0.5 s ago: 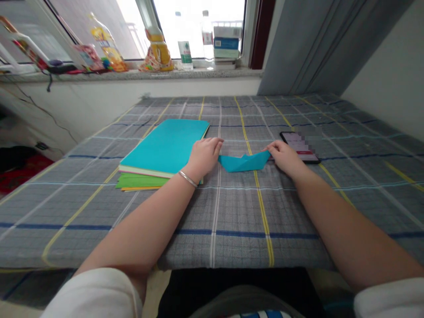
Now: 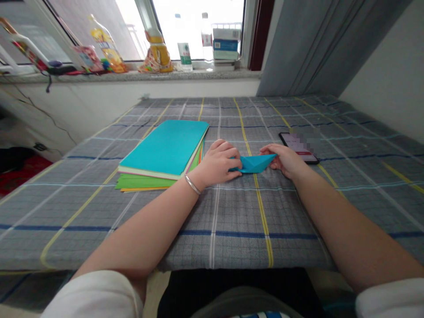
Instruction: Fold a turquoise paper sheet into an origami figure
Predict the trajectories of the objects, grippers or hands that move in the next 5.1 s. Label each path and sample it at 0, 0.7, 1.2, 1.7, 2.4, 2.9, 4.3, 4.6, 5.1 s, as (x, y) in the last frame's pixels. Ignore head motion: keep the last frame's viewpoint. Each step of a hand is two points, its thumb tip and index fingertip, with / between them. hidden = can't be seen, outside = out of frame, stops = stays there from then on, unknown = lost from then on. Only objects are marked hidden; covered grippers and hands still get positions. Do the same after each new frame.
turquoise origami boat: (253, 164) (249, 148) (247, 149) (244, 154) (242, 155) (241, 154) (243, 153) (244, 151) (240, 155)
left hand: (243, 173)/(239, 169) (241, 159)/(238, 162) (239, 162)/(240, 165) (236, 162)/(236, 161) (225, 161)/(233, 155) (222, 152)/(229, 145) (220, 150)/(217, 151) (219, 146)/(219, 145) (218, 147)/(218, 133)
right hand: (266, 145)/(262, 151) (254, 161)/(254, 155) (253, 162)/(250, 154) (258, 157)/(253, 156) (258, 159)/(252, 158) (243, 170)/(245, 159) (266, 156)/(267, 154) (268, 151)/(268, 152) (264, 153)/(262, 151)

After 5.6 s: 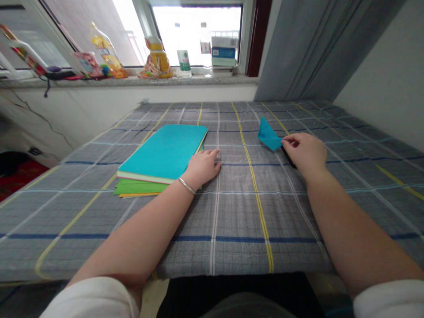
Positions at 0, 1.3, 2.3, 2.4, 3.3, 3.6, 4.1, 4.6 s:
turquoise paper sheet: (166, 150) hidden (165, 145) (167, 146) (221, 153) (228, 162) (237, 163) (235, 153)
right hand: (284, 141)/(283, 141) (274, 139)/(277, 129) (248, 163)/(245, 160) (248, 162)/(244, 159) (240, 167)/(238, 170) (254, 168)/(253, 171) (267, 173)/(260, 167) (262, 161)/(267, 164)

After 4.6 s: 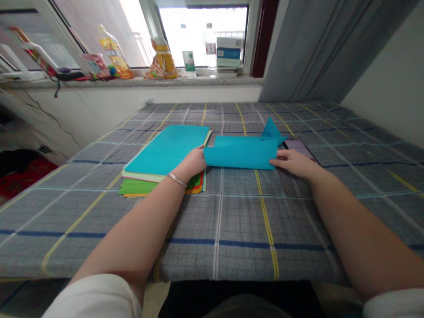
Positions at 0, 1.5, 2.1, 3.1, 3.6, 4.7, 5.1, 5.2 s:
turquoise paper sheet: (240, 155) (243, 163) (244, 161) (249, 168) stops
right hand: (267, 163)/(272, 167) (266, 163)/(273, 168) (263, 160)/(267, 154) (268, 160)/(268, 158) (268, 156)/(272, 145) (274, 147)/(280, 148) (274, 147)/(280, 144) (274, 148)/(276, 140)

